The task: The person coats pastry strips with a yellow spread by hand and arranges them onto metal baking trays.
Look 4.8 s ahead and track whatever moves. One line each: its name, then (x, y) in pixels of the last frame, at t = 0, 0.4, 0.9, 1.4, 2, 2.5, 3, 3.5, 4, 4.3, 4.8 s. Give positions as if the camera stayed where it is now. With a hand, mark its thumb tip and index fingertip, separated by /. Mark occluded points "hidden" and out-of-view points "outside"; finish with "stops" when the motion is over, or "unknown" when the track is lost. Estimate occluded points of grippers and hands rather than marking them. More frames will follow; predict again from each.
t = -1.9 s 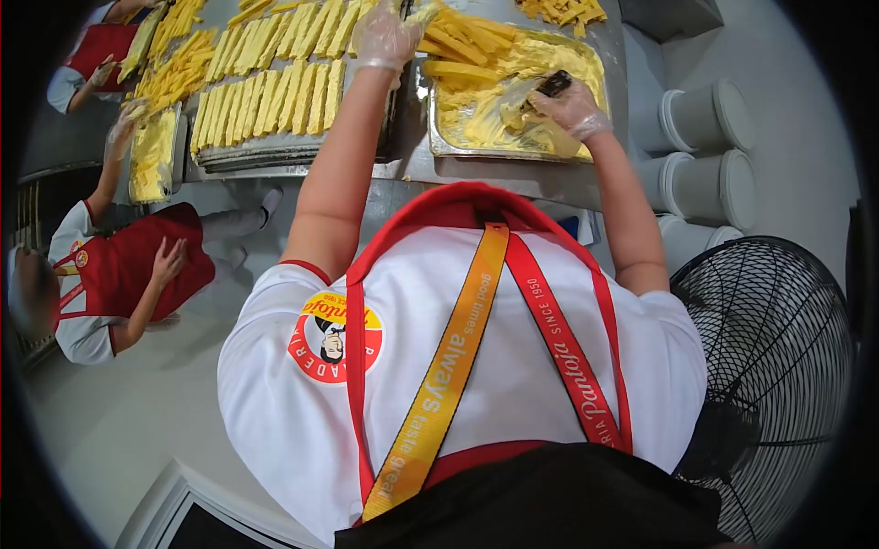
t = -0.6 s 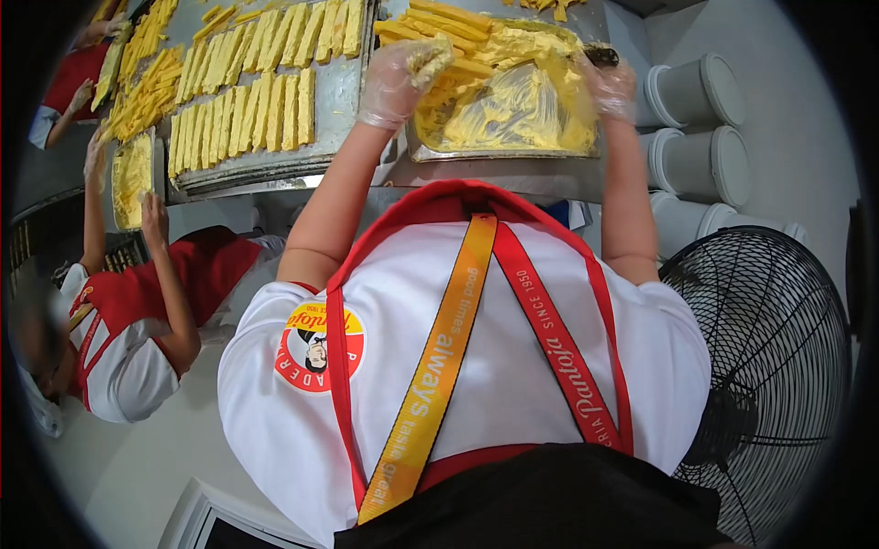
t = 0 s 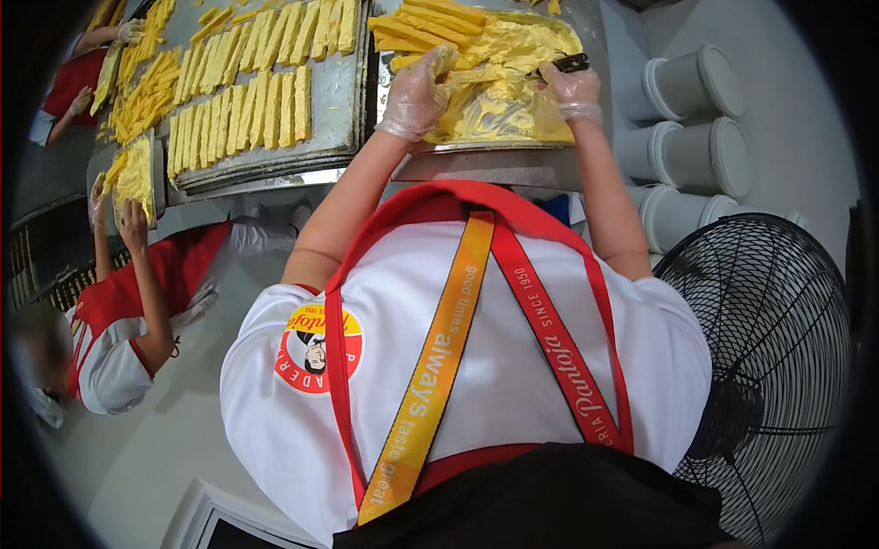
black-handled spatula: (563, 65) (561, 62) (552, 80) (563, 57) (494, 94) (531, 46) (553, 66) (561, 59) (544, 70) (561, 62) (553, 57)
yellow pastry strip: (475, 75) (474, 80) (474, 81) (457, 101) (322, 101) stops
yellow pastry strip: hidden hidden (427, 68) (427, 68) (427, 68) (441, 72) (469, 77) (466, 80) (460, 77) (471, 85) (465, 97)
left hand: (454, 80)/(449, 52) (451, 86)/(440, 59) (451, 94)/(449, 79) (432, 119)/(448, 104) (324, 142)/(301, 136) (421, 82)/(410, 67) (452, 86)/(447, 72) (437, 96)/(437, 60) (440, 95)/(434, 78) (446, 101)/(449, 87) (450, 116)/(454, 97)
right hand: (539, 67)/(545, 66) (539, 61)/(547, 62) (533, 78)/(534, 79) (538, 62)/(557, 70) (480, 102)/(487, 82) (514, 55)/(522, 50) (533, 70)/(539, 62) (535, 60)/(540, 58) (517, 76)/(521, 69) (535, 60)/(544, 60) (532, 55)/(532, 66)

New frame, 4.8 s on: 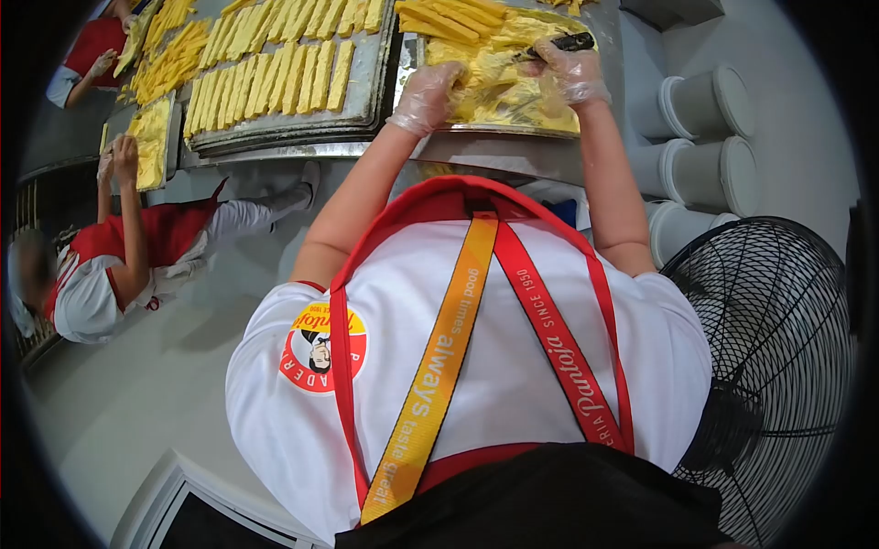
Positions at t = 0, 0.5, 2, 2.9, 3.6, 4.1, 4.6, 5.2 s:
black-handled spatula: (560, 45) (595, 66) (588, 63) (561, 59) (552, 52) (569, 50) stops
yellow pastry strip: (474, 75) (347, 72) hidden (345, 77) stops
yellow pastry strip: hidden hidden hidden (484, 54) (482, 54) (490, 72) (489, 71) (477, 72)
left hand: (459, 92)/(463, 74) (351, 110)/(334, 101) (417, 23)/(416, 14) (463, 71)/(465, 48) (457, 73)/(459, 53) (447, 88)/(469, 66) (456, 81)/(456, 56) (453, 77)/(449, 66)
right hand: (540, 42)/(540, 55) (573, 65)/(582, 74) (575, 73)/(580, 68) (543, 55)/(544, 57) (531, 47)/(532, 53) (546, 45)/(549, 50) (544, 51)/(552, 50) (537, 64)/(546, 60)

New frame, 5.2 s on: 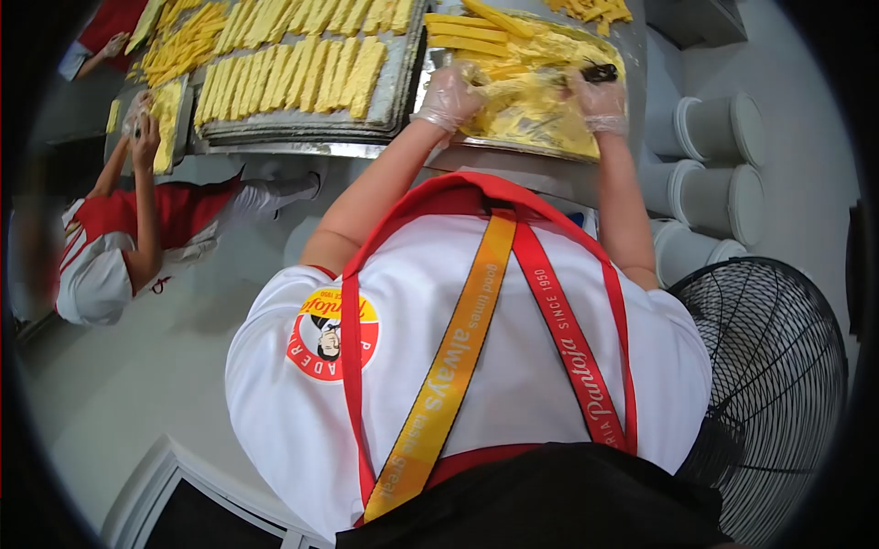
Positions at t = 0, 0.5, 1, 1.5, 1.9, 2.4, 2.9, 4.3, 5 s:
black-handled spatula: (593, 74) (612, 78) (513, 113) (436, 74) (458, 66) (458, 66) (458, 66) (584, 74) (583, 69)
metal baking tray of coated strips: (306, 45) (306, 45) (306, 45) (306, 52) (297, 61) (292, 61) (292, 51) (181, 73) hidden
yellow pastry strip: (505, 88) (383, 73) (379, 83) (379, 83) (379, 83) (379, 83) (379, 83) hidden hidden
left hand: (482, 93)/(479, 79) (378, 112)/(365, 106) (308, 111)/(289, 127) (198, 133)/(196, 140) (200, 143)/(204, 141) (180, 133)/(191, 126) (282, 118)/(282, 112) (164, 148)/(164, 137) (416, 64)/(414, 45)
right hand: (566, 84)/(575, 81) (586, 71)/(597, 74) (509, 111)/(501, 100) (421, 102)/(424, 98) (412, 87)/(411, 69) (410, 93)/(416, 74) (384, 101)/(397, 92) (559, 77)/(573, 77) (578, 71)/(585, 63)

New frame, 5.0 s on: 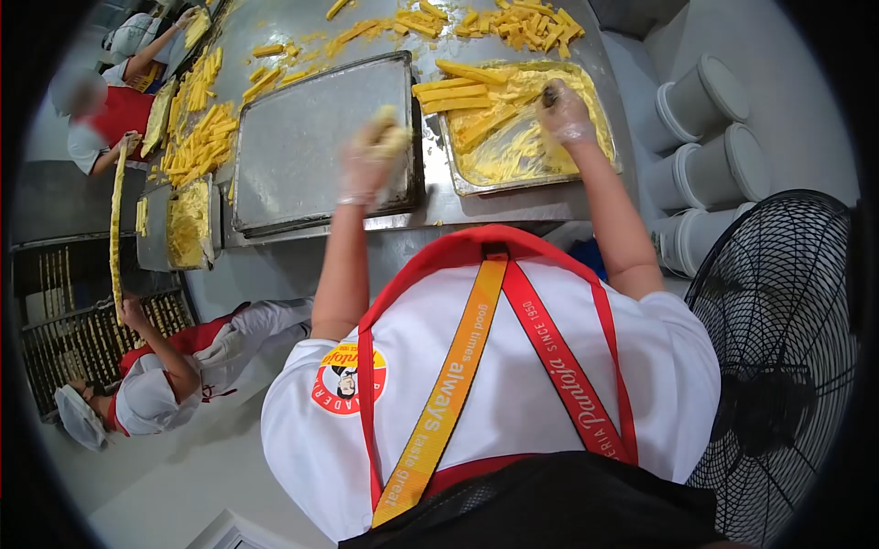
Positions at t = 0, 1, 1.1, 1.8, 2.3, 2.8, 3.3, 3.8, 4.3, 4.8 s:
black-handled spatula: (549, 97) (576, 88) (573, 87) (554, 97) (565, 91) (566, 110) (574, 113) (566, 94) (549, 88) (582, 112)
yellow pastry strip: hidden (480, 124) (480, 123) (486, 126) (497, 117) (268, 117) (225, 145) stops
left hand: (402, 136)/(395, 121) (466, 143)/(462, 126) (465, 139)/(461, 119) (462, 131)/(457, 122) (473, 134)/(470, 129) (257, 151)/(252, 148) (222, 170)/(217, 174) (334, 119)/(282, 88) (436, 78)/(440, 64) (483, 110)/(478, 99)
right hand: (542, 100)/(545, 90) (563, 93)/(567, 86) (567, 88)/(572, 80) (536, 95)/(538, 94) (544, 89)/(551, 92) (531, 105)/(544, 105) (539, 122)/(547, 112) (534, 96)/(546, 97) (532, 88)/(543, 77) (577, 122)/(575, 115)

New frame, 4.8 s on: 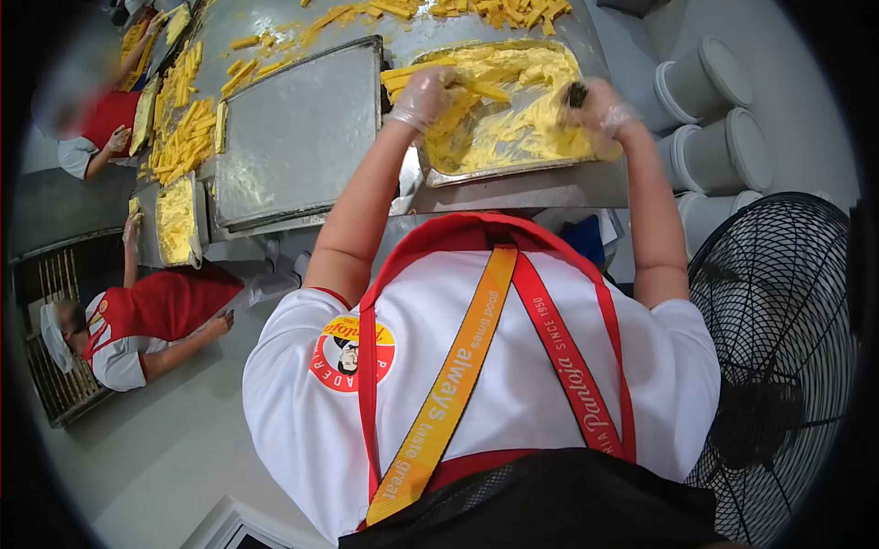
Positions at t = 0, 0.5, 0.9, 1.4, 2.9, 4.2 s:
black-handled spatula: (575, 95) (569, 73) (556, 71) (558, 89) (565, 66) (541, 75)
yellow pastry strip: (474, 86) (489, 95) (481, 98) (264, 101) (223, 128) (223, 128)
yellow pastry strip: hidden hidden hidden hidden (394, 55) (465, 91)
left hand: (469, 96)/(464, 84) (481, 102)/(467, 78) (458, 103)/(453, 97) (259, 128)/(252, 134) (368, 62)/(363, 55) (445, 106)/(441, 94)
right hand: (567, 108)/(567, 101) (550, 79)/(564, 80) (531, 71)/(544, 70) (533, 83)/(551, 93) (550, 75)/(557, 62) (516, 77)/(526, 79)

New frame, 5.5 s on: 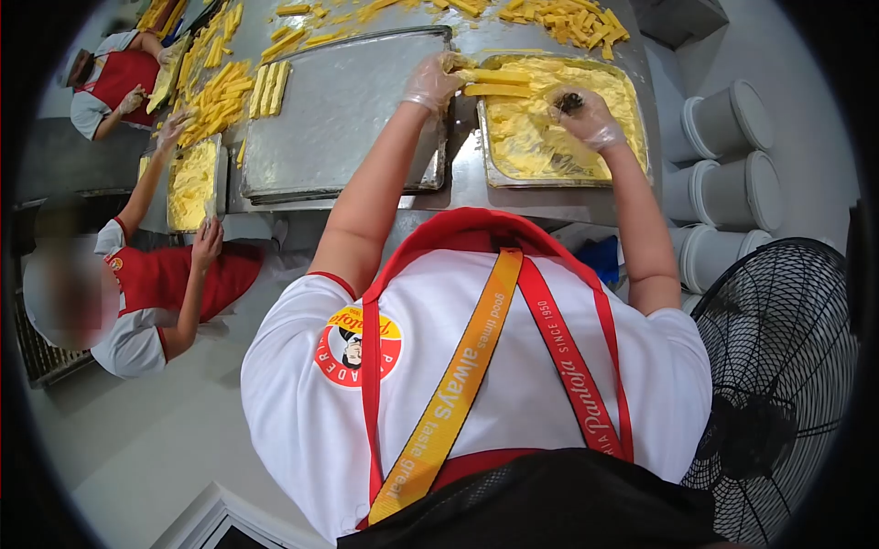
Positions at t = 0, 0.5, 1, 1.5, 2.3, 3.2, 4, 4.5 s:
black-handled spatula: (569, 103) (642, 106) (626, 99) (626, 98) (630, 113) (572, 94) (619, 97) (621, 103)
yellow pastry strip: (493, 77) (536, 98) (554, 104) (550, 103) (291, 82) stops
yellow pastry strip: (497, 91) (497, 91) (497, 91) (497, 91) (497, 91) (503, 76) (543, 106) (544, 103)
left hand: (474, 69)/(466, 63) (520, 98)/(516, 86) (525, 106)/(525, 78) (526, 113)/(517, 94) (289, 105)/(277, 104) (486, 73)/(482, 65) (519, 110)/(514, 82) (519, 112)/(513, 92)
right hand: (552, 110)/(555, 96) (627, 110)/(631, 105) (605, 98)/(610, 104) (598, 102)/(610, 97) (607, 109)/(623, 116) (548, 97)/(552, 91) (597, 95)/(604, 104) (598, 93)/(603, 97)

